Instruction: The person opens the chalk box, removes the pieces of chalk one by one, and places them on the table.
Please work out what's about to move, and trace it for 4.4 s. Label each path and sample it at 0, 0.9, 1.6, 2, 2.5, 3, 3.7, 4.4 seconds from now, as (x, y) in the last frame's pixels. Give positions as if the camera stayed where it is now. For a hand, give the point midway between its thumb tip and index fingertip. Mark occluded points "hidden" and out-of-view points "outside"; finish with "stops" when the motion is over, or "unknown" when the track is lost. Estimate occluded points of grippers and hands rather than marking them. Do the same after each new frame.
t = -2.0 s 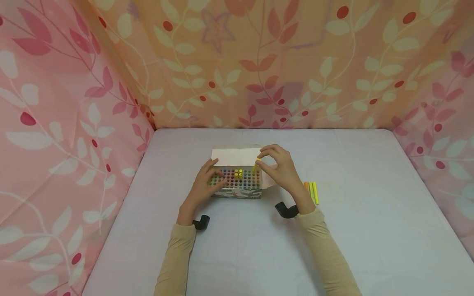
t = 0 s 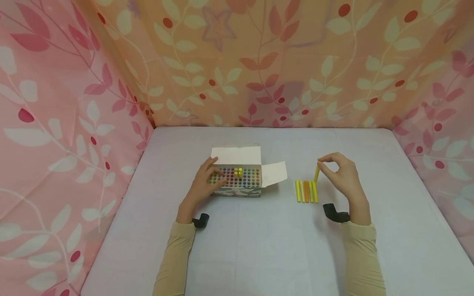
yellow chalk stick: (317, 171) (319, 191) stops
right hand: (320, 163) (320, 181) (319, 181) (318, 183) (319, 182) (318, 181) (313, 167) (284, 160)

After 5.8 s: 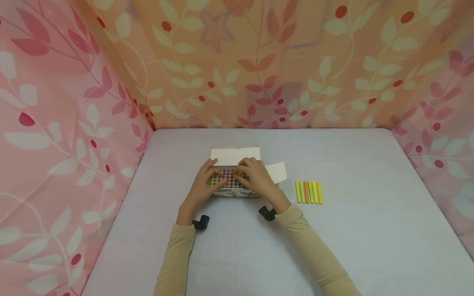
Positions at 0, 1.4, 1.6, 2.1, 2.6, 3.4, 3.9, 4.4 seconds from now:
yellow chalk stick: (236, 175) (235, 173) (235, 172) (237, 169) (246, 166) (268, 163) (285, 161) (302, 162)
right hand: (234, 176) (233, 173) (233, 170) (238, 166) (246, 162) (269, 157) (288, 154) (308, 154)

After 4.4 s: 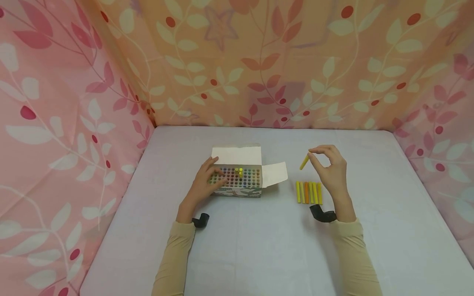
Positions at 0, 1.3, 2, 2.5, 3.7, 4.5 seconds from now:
yellow chalk stick: (304, 162) (327, 182) (329, 191) (328, 193) stops
right hand: (311, 154) (330, 173) (332, 179) (327, 181) (325, 184) (326, 176)

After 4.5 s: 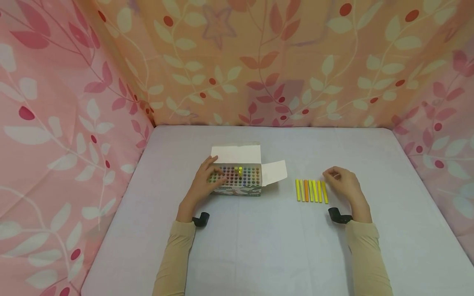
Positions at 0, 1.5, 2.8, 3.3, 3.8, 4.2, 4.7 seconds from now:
right hand: (325, 174) (274, 161) (237, 169) (236, 169) (235, 169) (236, 165) (239, 162)

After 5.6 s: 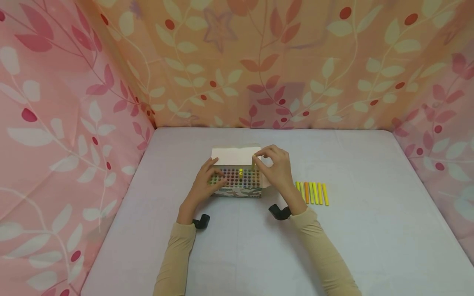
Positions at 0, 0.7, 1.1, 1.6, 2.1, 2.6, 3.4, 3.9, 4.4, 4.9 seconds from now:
olive green chalk stick: (253, 163) (270, 163) (282, 160) (300, 162) (320, 168) (334, 182) (333, 194) stops
right hand: (254, 157) (273, 155) (286, 155) (305, 157) (326, 161) (337, 172) (334, 183) stops

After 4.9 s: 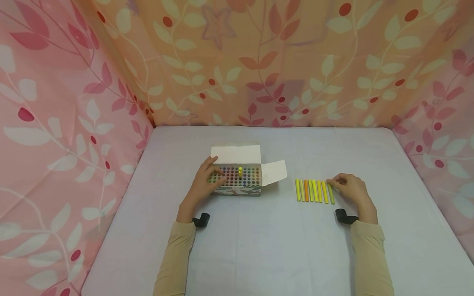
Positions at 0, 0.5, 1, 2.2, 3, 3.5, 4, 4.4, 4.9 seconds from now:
right hand: (331, 183) (331, 181) (329, 172) (287, 159) (254, 166) (243, 174) (240, 175) (239, 174) (240, 169)

